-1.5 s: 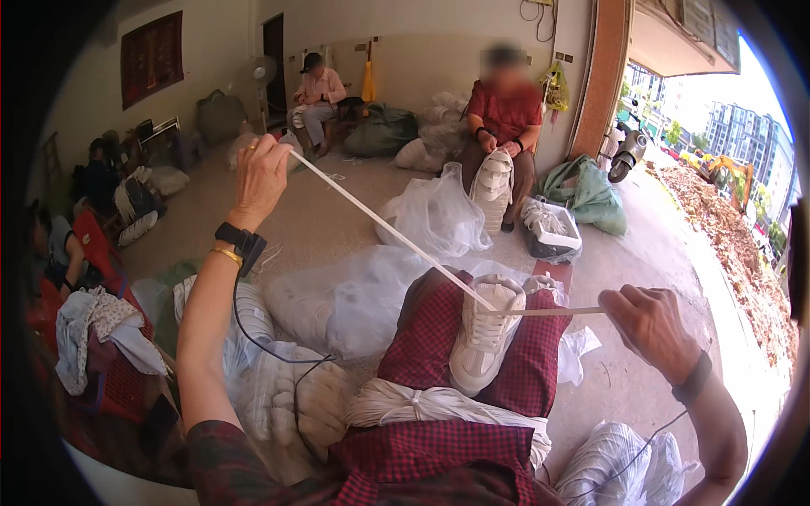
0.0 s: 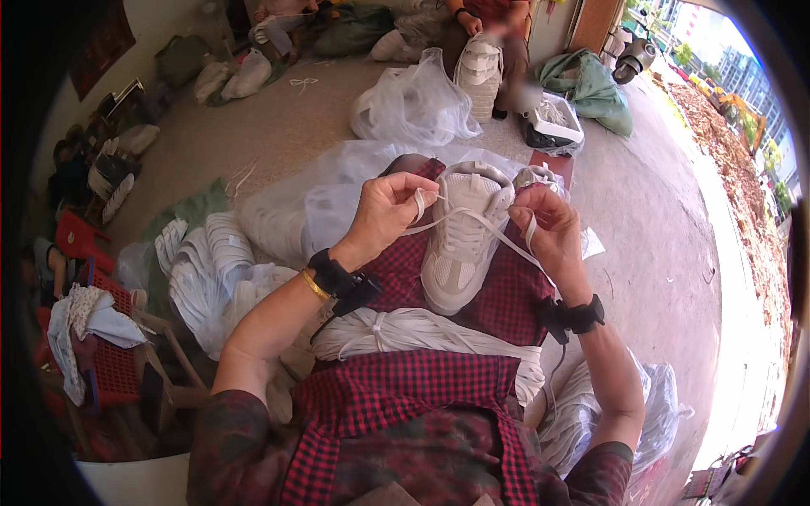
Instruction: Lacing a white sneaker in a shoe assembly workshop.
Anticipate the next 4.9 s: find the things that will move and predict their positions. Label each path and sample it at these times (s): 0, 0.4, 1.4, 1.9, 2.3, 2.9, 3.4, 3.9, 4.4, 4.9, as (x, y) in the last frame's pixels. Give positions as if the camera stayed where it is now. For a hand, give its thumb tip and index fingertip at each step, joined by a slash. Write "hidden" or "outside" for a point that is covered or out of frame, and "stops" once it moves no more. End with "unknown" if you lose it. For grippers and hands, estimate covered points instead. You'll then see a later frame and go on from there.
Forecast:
flat white shoelace: (466, 223) (463, 225) (468, 223) (473, 223) (479, 219) (481, 220) (480, 236) (479, 231) (467, 227) (471, 212)
left hand: (431, 195)/(435, 189) (434, 209)/(438, 205) (434, 203)/(436, 200) (442, 214)/(442, 211) (444, 205)/(463, 184) (458, 207)/(464, 202) (459, 211)/(462, 201) (450, 210)/(454, 195) (503, 174)/(505, 180) (519, 112)/(521, 143)
right hand: (514, 212)/(516, 210) (507, 224)/(510, 218) (499, 217)/(497, 193) (511, 224)/(499, 197) (512, 217)/(505, 195) (515, 224)/(512, 213) (503, 217)/(506, 216) (489, 177)/(483, 200) (511, 124)/(503, 149) (509, 157)/(513, 149)

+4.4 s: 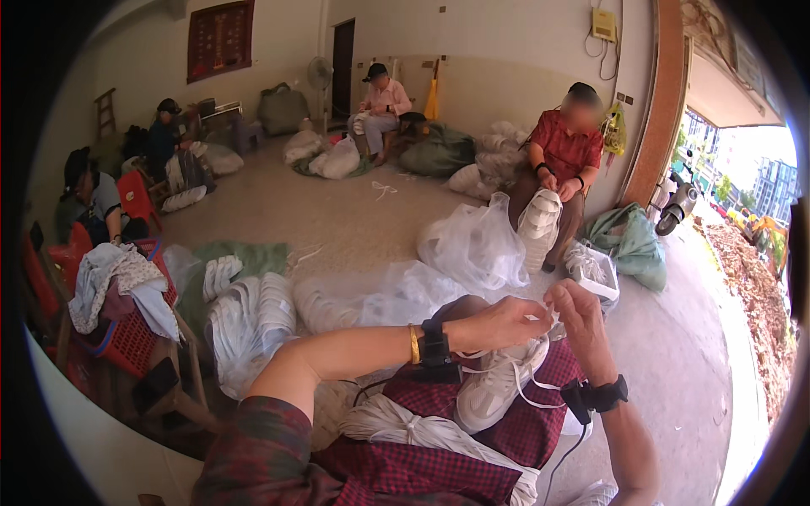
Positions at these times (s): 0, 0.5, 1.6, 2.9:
left hand: (547, 325)/(547, 329) (570, 280)/(566, 303) (474, 324)/(492, 308) (371, 277)/(382, 269)
right hand: (562, 287)/(552, 305) (555, 312)/(559, 306) (565, 357)/(566, 341) (635, 366)/(636, 357)

